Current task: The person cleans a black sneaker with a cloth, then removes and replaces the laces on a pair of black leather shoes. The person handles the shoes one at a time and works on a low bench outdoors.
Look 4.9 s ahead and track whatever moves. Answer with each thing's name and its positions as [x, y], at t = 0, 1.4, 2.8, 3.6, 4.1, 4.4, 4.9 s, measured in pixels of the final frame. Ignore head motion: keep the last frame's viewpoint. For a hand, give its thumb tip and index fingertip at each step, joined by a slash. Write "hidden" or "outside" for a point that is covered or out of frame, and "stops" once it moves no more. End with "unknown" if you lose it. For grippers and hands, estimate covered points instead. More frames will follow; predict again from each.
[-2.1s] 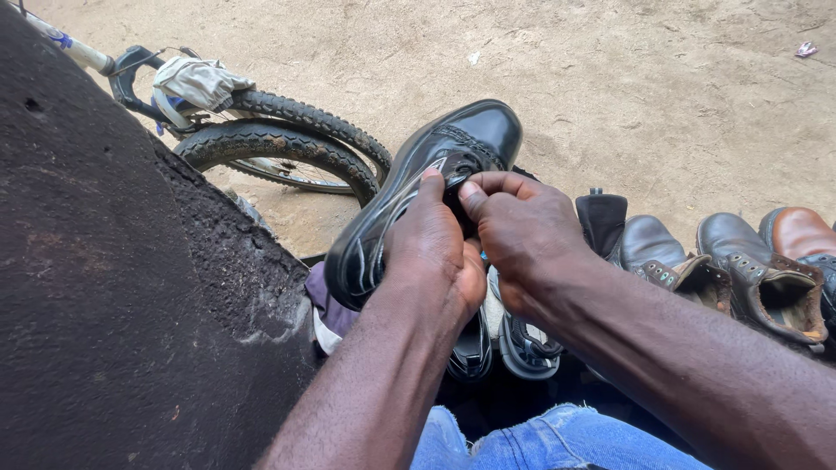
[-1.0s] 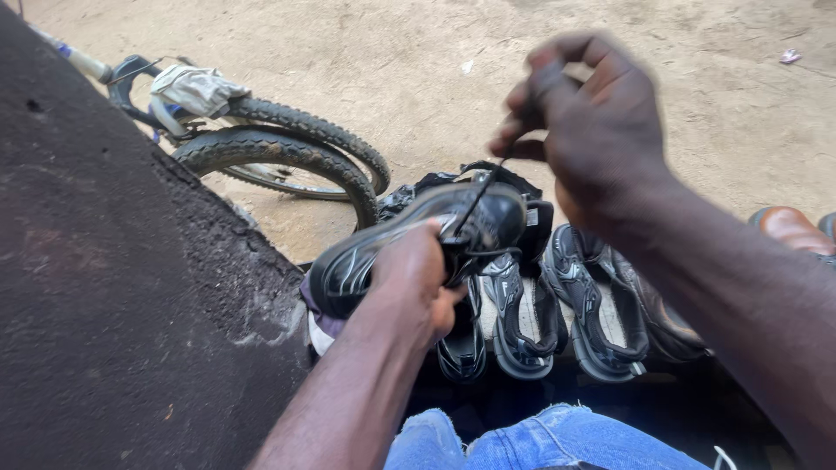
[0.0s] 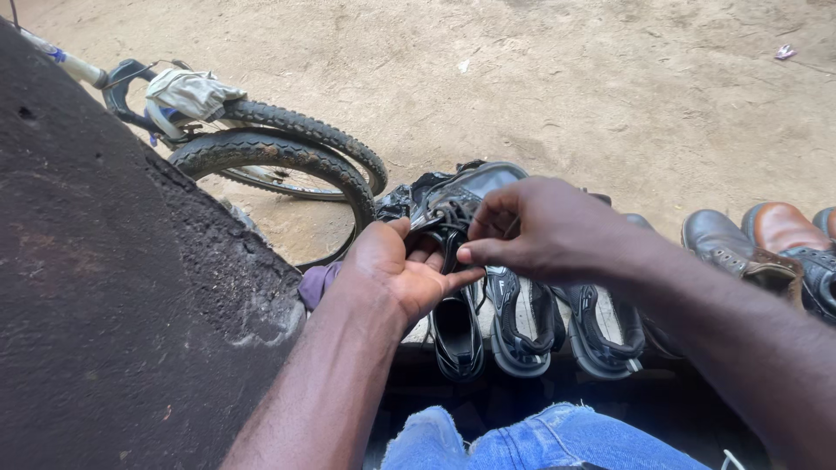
black leather shoe: [451, 215] [436, 221] [405, 259] [484, 282] [478, 273] [480, 270] [491, 250]
black shoelace: [451, 225] [431, 243] [448, 247] [484, 250] [474, 240] [487, 235] [488, 257]
left hand: [401, 231]/[433, 225] [398, 227]/[421, 230] [461, 283]/[447, 257] [468, 284]/[446, 280] [468, 271]/[455, 271] [469, 263]/[461, 270] [477, 260]/[480, 273]
right hand: [463, 246]/[481, 241] [449, 226]/[452, 228] [442, 273]/[444, 274] [482, 197]/[470, 215] [492, 200]/[486, 206] [519, 206]/[518, 209] [456, 311]/[451, 312]

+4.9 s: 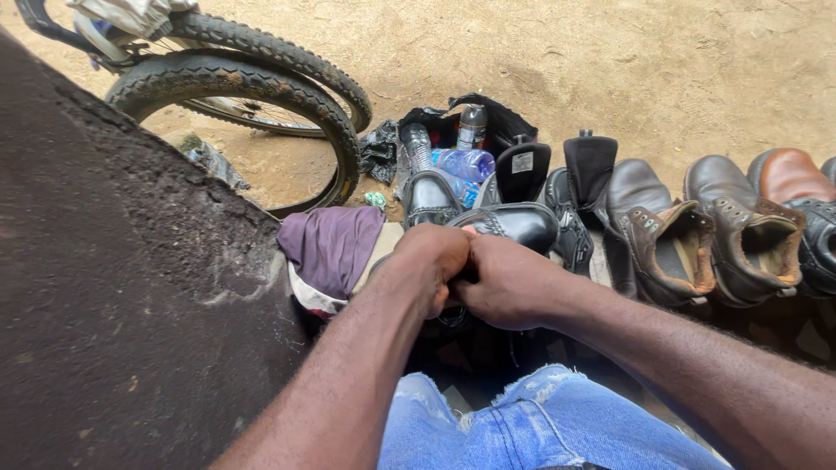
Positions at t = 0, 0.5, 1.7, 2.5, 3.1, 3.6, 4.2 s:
black leather shoe: [490, 231] [471, 267] [475, 224] stops
black shoelace: [486, 234] [486, 256] [483, 261] [490, 255] [489, 257] [479, 252] [488, 263]
left hand: [474, 236]/[476, 250] [476, 266]/[487, 257] [479, 276]/[468, 268] [480, 257]/[475, 254] [478, 268]/[477, 258] [474, 260]/[473, 251] [481, 261]/[485, 245]
right hand: [448, 294]/[444, 294] [485, 238]/[489, 257] [496, 248]/[497, 243] [492, 254]/[482, 248] [493, 253]/[492, 249] [487, 259]/[490, 250] [499, 254]/[492, 249]

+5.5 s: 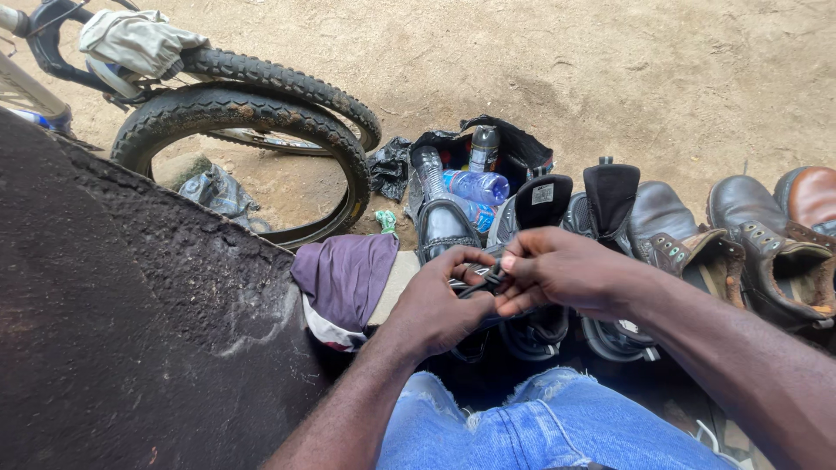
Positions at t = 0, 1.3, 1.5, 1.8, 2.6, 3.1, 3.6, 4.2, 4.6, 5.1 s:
black leather shoe: [481, 285] [466, 308] [472, 317] [477, 314] [478, 323] [470, 310] [478, 295] [482, 299] [480, 301] [465, 285]
black shoelace: [486, 279] [480, 298] [480, 304] [489, 311] [475, 313] [467, 318] [479, 305] [483, 309] [487, 313] [466, 293]
left hand: [496, 297]/[490, 275] [472, 308]/[465, 284] [480, 305]/[483, 293] [478, 309]/[483, 301] [467, 299]/[454, 281] [440, 306]/[421, 293] [441, 304]/[443, 289] [436, 314]/[441, 308] [468, 294]/[459, 302] [449, 282]/[446, 292]
right hand: [501, 260]/[502, 276] [494, 259]/[503, 274] [490, 260]/[497, 267] [496, 275]/[506, 255] [490, 262]/[498, 253] [507, 287]/[519, 279] [518, 301]/[524, 301] [519, 299]/[520, 301] [523, 308]/[523, 312] [508, 283]/[515, 281]

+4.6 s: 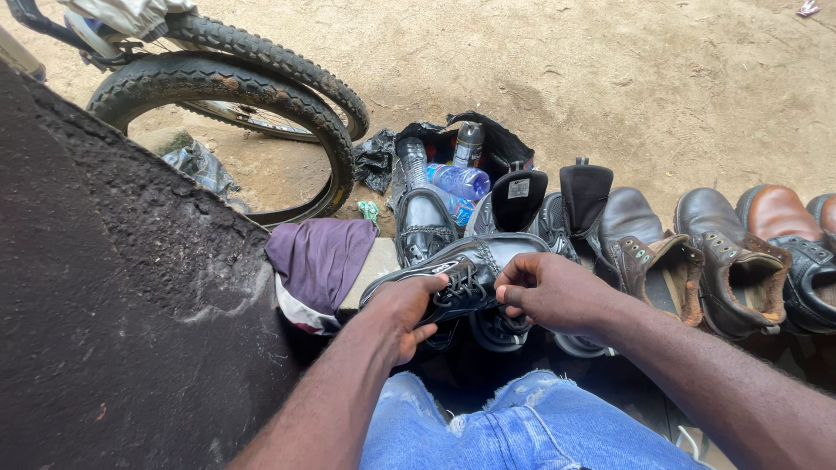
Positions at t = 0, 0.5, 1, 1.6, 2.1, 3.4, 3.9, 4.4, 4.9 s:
black leather shoe: [457, 277] [446, 258] [350, 270] [362, 257] stops
black shoelace: [462, 283] [447, 264] [347, 265] [359, 264] stops
black shoelace: hidden hidden hidden hidden hidden [447, 300] [404, 289] [487, 250] [533, 285]
left hand: [446, 275]/[437, 285] [429, 262]/[425, 273] [332, 267]/[349, 266] [417, 270]/[428, 269] [429, 281]/[411, 263] [426, 240]/[409, 242] [389, 275]/[382, 264] [436, 274]/[448, 297] [317, 299]/[343, 296]
right hand: [498, 293]/[498, 297] [486, 266]/[493, 266] [458, 295]/[462, 301] [441, 282]/[433, 269] [442, 259]/[436, 246] [454, 243]/[454, 231] [436, 265]/[432, 259] [507, 239]/[494, 241] [745, 195]/[735, 188]

